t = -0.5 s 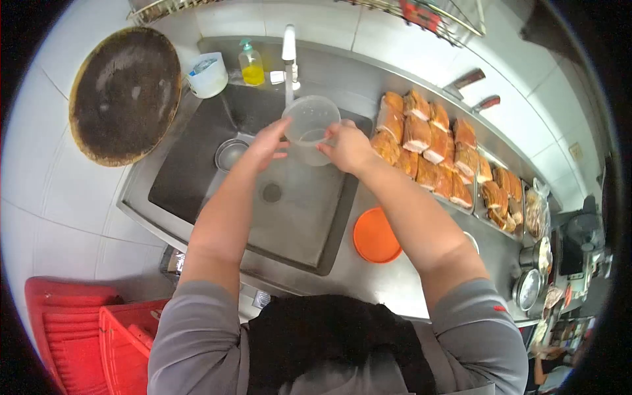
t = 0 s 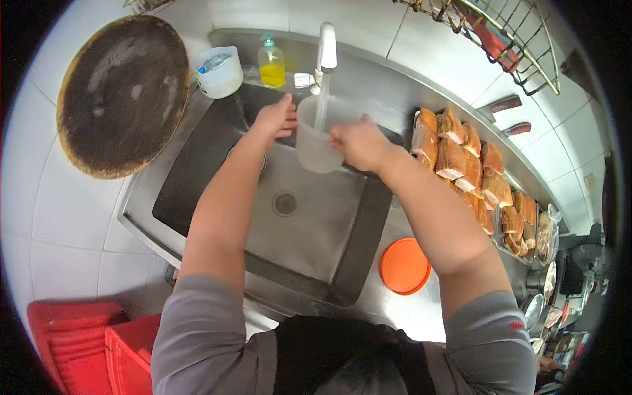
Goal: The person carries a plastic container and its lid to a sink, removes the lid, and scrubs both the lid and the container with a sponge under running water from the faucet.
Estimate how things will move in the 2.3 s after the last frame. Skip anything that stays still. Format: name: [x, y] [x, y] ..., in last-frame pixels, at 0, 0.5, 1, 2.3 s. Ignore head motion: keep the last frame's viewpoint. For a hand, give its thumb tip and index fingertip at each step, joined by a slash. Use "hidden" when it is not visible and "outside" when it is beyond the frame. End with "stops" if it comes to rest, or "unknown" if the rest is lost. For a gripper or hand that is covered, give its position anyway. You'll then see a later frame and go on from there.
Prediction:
translucent plastic container: [320, 134] [342, 168] [371, 165] [443, 377]
round orange lid: [405, 266] [405, 266] [405, 266] [389, 262]
white faucet handle: [302, 80] [302, 80] [304, 80] [345, 109]
left hand: [292, 103]/[296, 111] [331, 141]/[338, 147] [295, 78]/[298, 84] [370, 260]/[365, 248]
right hand: [340, 150]/[335, 144] [365, 130]/[360, 130] [404, 145]/[383, 145] [461, 374]/[457, 364]

